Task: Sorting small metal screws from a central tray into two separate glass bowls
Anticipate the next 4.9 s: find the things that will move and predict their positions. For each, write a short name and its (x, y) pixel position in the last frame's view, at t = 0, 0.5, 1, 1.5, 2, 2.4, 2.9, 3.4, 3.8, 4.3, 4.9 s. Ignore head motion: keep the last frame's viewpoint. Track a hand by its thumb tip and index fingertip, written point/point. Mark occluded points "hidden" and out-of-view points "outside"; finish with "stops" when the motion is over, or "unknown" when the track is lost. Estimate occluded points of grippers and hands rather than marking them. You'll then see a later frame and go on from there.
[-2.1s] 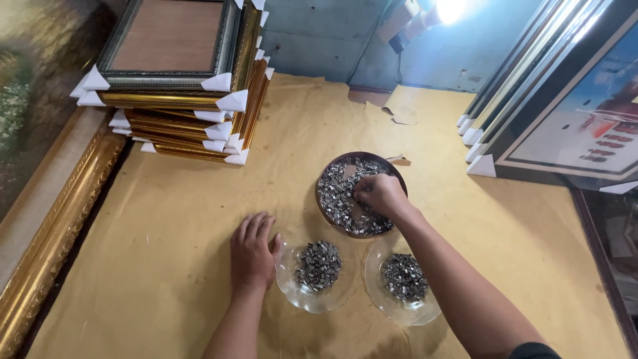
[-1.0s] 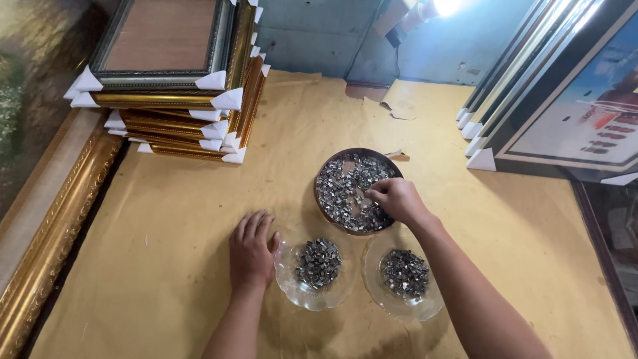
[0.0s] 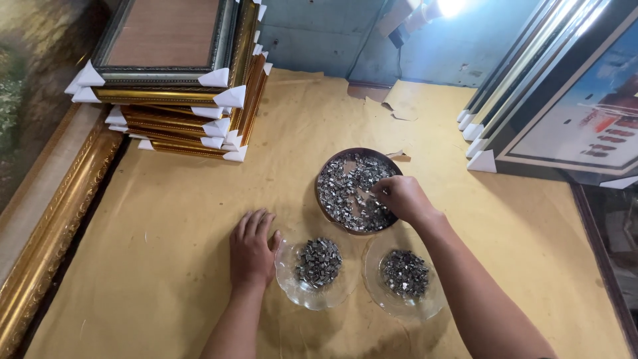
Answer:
pinch of small metal screws: hidden hidden hidden hidden hidden hidden hidden hidden (353, 193) (354, 210) (358, 203)
right hand: (376, 197)/(373, 192) (371, 194)/(372, 192) (365, 198)/(360, 195) (367, 193)/(364, 189) (343, 232)/(315, 224) (377, 202)/(365, 192) (366, 192)/(360, 186) (349, 212)/(351, 207) (357, 198)/(351, 195) (354, 213)/(356, 210) (358, 208)/(355, 209)

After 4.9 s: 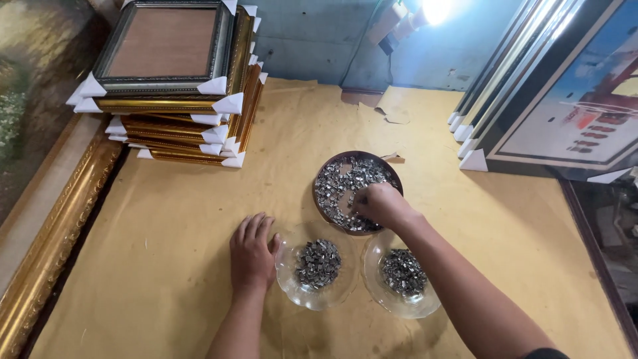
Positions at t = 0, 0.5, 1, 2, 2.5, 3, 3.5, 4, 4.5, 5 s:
pinch of small metal screws: (356, 203) (365, 187) (353, 197) (356, 195) (361, 184) (352, 197) (353, 200) (345, 215) hidden hidden
right hand: (355, 208)/(353, 209) (363, 187)/(363, 186) (353, 197)/(351, 196) (356, 202)/(354, 197) (362, 190)/(358, 186) (350, 198)/(351, 195) (353, 200)/(354, 196) (349, 215)/(352, 201) (356, 239)/(339, 211) (331, 216)/(318, 208)

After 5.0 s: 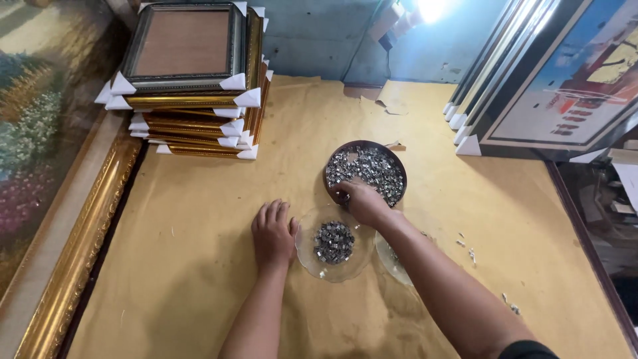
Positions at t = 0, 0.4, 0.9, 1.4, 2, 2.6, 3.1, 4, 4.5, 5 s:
pinch of small metal screws: hidden hidden hidden hidden hidden hidden hidden (348, 167) (347, 182) (351, 179)
right hand: (345, 198)/(333, 192) (354, 186)/(350, 181) (365, 191)/(364, 189) (365, 190)/(361, 191) (358, 176)/(361, 173) (354, 182)/(353, 180) (350, 189)/(347, 186) (347, 165)/(347, 171) (353, 192)/(347, 189) (354, 181)/(354, 178)

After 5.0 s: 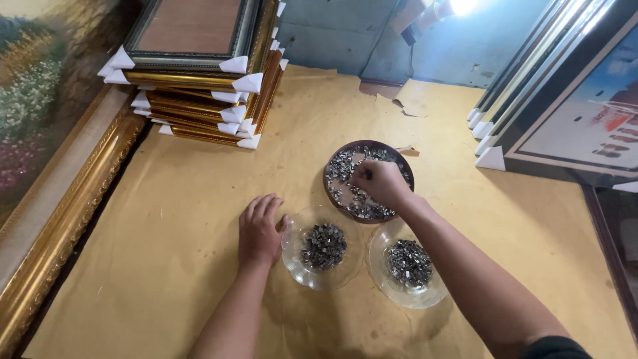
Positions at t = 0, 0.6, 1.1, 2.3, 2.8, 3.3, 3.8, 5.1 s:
right hand: (353, 184)/(354, 180) (430, 208)/(417, 190) (372, 203)/(354, 184) (357, 210)/(358, 203) (361, 205)/(365, 201) (353, 193)/(350, 189) (358, 189)/(360, 187) (363, 204)/(362, 196)

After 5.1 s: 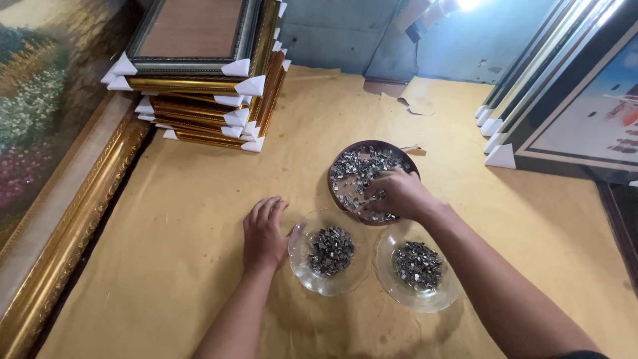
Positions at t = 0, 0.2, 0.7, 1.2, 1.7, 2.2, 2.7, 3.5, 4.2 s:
pinch of small metal screws: (366, 201) (370, 204) (361, 204) (370, 186) (364, 200) (361, 193) (331, 214) hidden hidden
right hand: (370, 206)/(369, 198) (369, 207)/(374, 201) (361, 205)/(366, 201) (365, 190)/(366, 188) (363, 198)/(363, 195) (371, 200)/(365, 184) (338, 225)/(332, 208) (369, 184)/(366, 179) (356, 197)/(355, 193)

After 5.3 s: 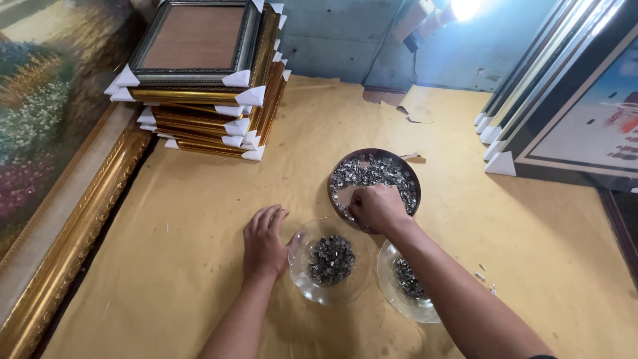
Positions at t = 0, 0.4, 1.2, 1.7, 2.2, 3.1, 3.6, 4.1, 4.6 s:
pinch of small metal screws: (352, 206) (351, 181) (348, 204) (349, 206) (362, 191) hidden hidden hidden hidden
right hand: (352, 207)/(357, 206) (350, 182)/(353, 186) (345, 206)/(345, 203) (348, 208)/(350, 206) (366, 197)/(359, 193) (471, 246)/(451, 226) (385, 175)/(391, 168) (358, 204)/(350, 196) (392, 199)/(393, 195)

